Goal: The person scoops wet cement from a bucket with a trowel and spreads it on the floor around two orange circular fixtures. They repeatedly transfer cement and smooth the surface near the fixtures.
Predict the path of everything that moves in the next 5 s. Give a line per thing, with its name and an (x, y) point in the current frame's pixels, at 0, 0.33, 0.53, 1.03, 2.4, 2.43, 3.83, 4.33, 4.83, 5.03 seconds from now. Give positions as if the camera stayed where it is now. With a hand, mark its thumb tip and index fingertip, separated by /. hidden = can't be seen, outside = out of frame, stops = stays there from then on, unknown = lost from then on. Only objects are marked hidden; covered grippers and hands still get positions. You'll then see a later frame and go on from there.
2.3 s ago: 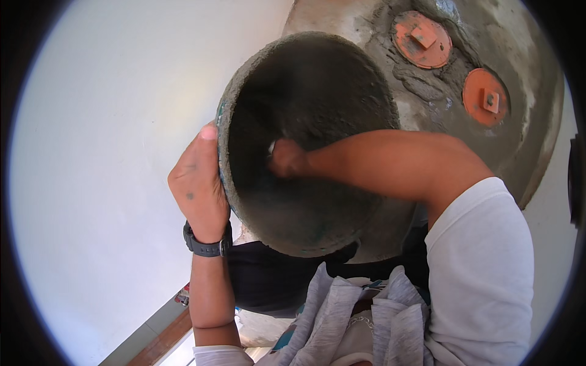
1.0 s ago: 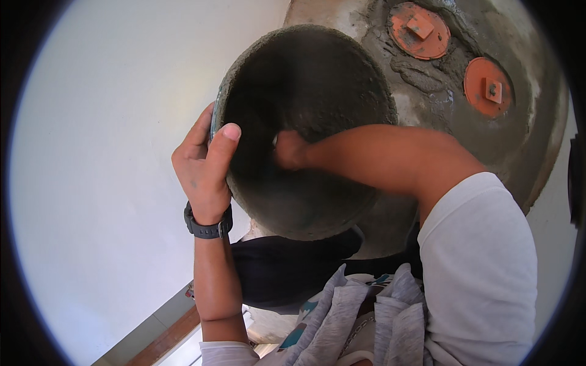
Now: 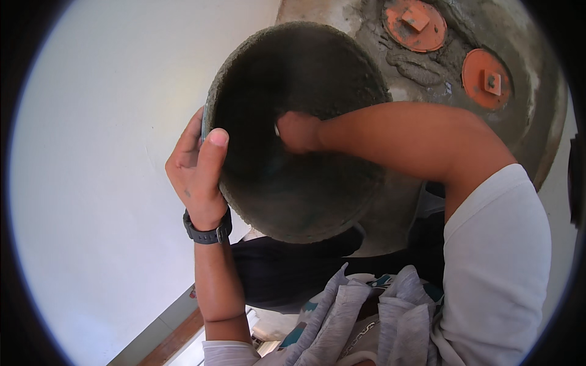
teal cement bucket: (296, 131) (297, 130) (297, 126) (297, 124) (291, 136) (293, 136) (291, 130) (275, 127) (295, 105) (303, 91)
trowel with pale handle: (277, 130) (262, 150) hidden hidden hidden hidden (276, 163) (344, 53) (335, 1) (345, 16)
left hand: (218, 129)/(212, 104) (219, 131)/(210, 104) (215, 127)/(209, 102) (222, 121)/(215, 95) (222, 128)/(214, 103) (222, 128)/(214, 104) (222, 127)/(214, 109) (259, 55)/(248, 88) (284, 10)/(268, 45) (284, 11)/(266, 46)
right hand: (289, 145)/(290, 141) (273, 161)/(276, 160) (289, 151)/(286, 146) (292, 150)/(291, 146) (284, 115)/(286, 112) (283, 113)/(285, 111) (259, 156)/(280, 163) (387, 82)/(388, 69) (393, 16)/(391, 8) (394, 38)/(394, 33)

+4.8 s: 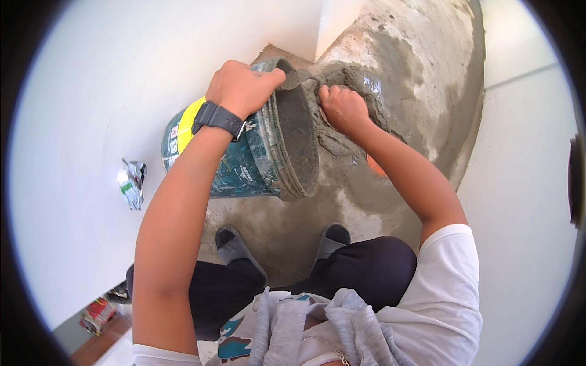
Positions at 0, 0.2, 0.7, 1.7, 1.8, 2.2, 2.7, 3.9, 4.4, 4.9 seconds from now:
teal cement bucket: (249, 142) (257, 134) (263, 135) (258, 137) (261, 137) (267, 138) (265, 142) (269, 157) (263, 151) (257, 147)
trowel with pale handle: (298, 80) (297, 93) (293, 84) (306, 123) (305, 132) (260, 103) (271, 96) (293, 161) (291, 196) (308, 194)
left hand: (276, 74)/(249, 91) (274, 74)/(247, 92) (282, 78)/(252, 93) (265, 88)/(242, 100) (273, 85)/(249, 97) (261, 86)/(238, 103) (264, 94)/(240, 109) (284, 122)/(263, 122) (267, 114)/(250, 119) (268, 106)/(246, 119)
right hand: (332, 102)/(333, 96) (325, 119)/(326, 115) (312, 117)/(314, 111) (326, 150)/(337, 141) (326, 159)/(336, 149) (280, 130)/(284, 126) (289, 135)/(290, 132) (308, 184)/(324, 185) (313, 210)/(328, 208) (340, 217)/(350, 211)

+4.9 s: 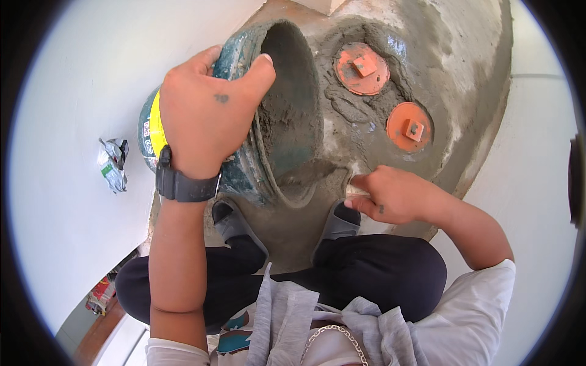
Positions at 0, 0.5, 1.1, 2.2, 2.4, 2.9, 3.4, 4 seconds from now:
teal cement bucket: (247, 117) (252, 114) (250, 118) (222, 140) (240, 142) (257, 151) (250, 142) (271, 155)
trowel with pale handle: (316, 172) (302, 140) (259, 157) (251, 127) (291, 163) (304, 136) (245, 119) (243, 104)
left hand: (262, 59)/(233, 79) (247, 58)/(224, 73) (197, 103)/(178, 82) (210, 104)/(195, 83) (213, 107)/(199, 81) (256, 125)/(232, 93) (230, 117)/(202, 91) (229, 117)/(215, 84)
right hand: (353, 205)/(365, 196) (335, 164)/(347, 153) (279, 195)/(295, 196) (264, 166)/(277, 162) (312, 198)/(321, 195) (322, 169)/(332, 162) (268, 136)/(272, 137) (262, 138)/(261, 130)

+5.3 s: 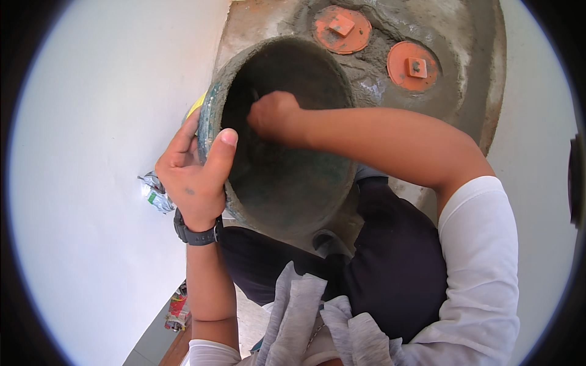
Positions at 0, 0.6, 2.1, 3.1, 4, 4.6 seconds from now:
teal cement bucket: (277, 137) (283, 133) (263, 142) (271, 121) (269, 124) (260, 120)
trowel with pale handle: (253, 99) (271, 140) (253, 112) (264, 130) (261, 160) (270, 144)
left hand: (226, 131)/(204, 107) (231, 131)/(207, 107) (215, 140)/(195, 115) (207, 103)/(193, 91) (215, 124)/(196, 108) (203, 123)/(188, 107)
right hand: (267, 128)/(269, 129) (295, 131)/(293, 129) (276, 136)/(277, 132) (287, 121)/(292, 119) (293, 161)/(298, 155) (285, 136)/(311, 146)

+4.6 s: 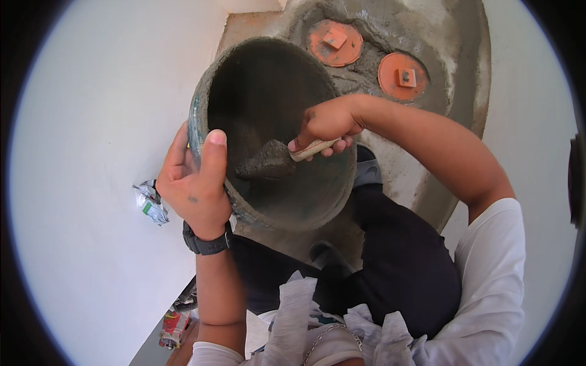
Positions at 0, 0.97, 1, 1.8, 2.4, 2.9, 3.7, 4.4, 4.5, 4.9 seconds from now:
teal cement bucket: (272, 134) (237, 166) (237, 166) (233, 163) (249, 170) (249, 173) (245, 168) (252, 156) (254, 154) (263, 135)
trowel with pale handle: (275, 159) (348, 65) (342, 65) (324, 75) (216, 159) (227, 166) (242, 176) (236, 166) (240, 155) (242, 120)
left hand: (216, 134)/(198, 119) (172, 196)/(161, 189) (174, 195)/(162, 189) (185, 182)/(171, 171) (183, 191)/(168, 170) (196, 179)/(177, 154) (194, 168)/(178, 145) (208, 143)/(193, 123) (212, 137)/(196, 119) (224, 113)/(208, 104)
right hand: (290, 150)/(314, 160) (375, 82)/(385, 99) (367, 83)/(378, 98) (339, 110)/(343, 102) (232, 155)/(234, 149) (234, 152)/(238, 150) (237, 155)/(235, 151) (256, 165)/(248, 164) (262, 160)/(253, 157) (260, 135)/(263, 132)

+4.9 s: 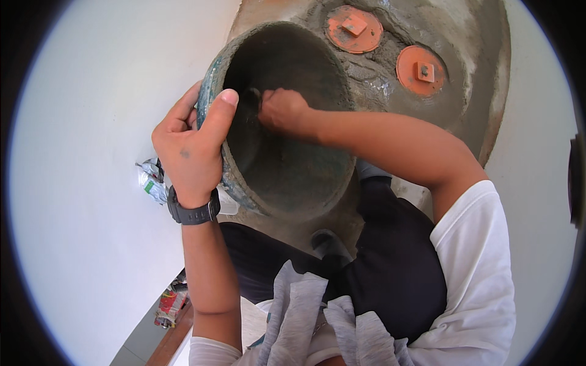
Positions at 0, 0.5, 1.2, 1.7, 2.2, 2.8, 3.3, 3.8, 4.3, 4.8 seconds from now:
teal cement bucket: (277, 122) (322, 149) (353, 149) (356, 154) (353, 155) (356, 156) (346, 155) (358, 151) (371, 155) (342, 145)
trowel with pale handle: (254, 99) (273, 111) (279, 95) (283, 84) hidden hidden hidden hidden hidden (284, 90)
left hand: (232, 92)/(214, 81) (280, 130)/(244, 105) (325, 140)/(290, 107) (330, 150)/(295, 116) (323, 149)/(285, 118) (323, 152)/(281, 117) (312, 145)/(271, 114) (322, 149)/(284, 115) (349, 159)/(306, 121) (294, 131)/(262, 108)
right hand: (272, 117)/(275, 114) (282, 138)/(284, 138) (286, 119)/(283, 114) (269, 117)/(263, 110) (290, 130)/(287, 122) (289, 123)/(284, 116) (282, 130)/(285, 126) (297, 123)/(295, 120) (297, 127)/(291, 119) (282, 129)/(283, 126)

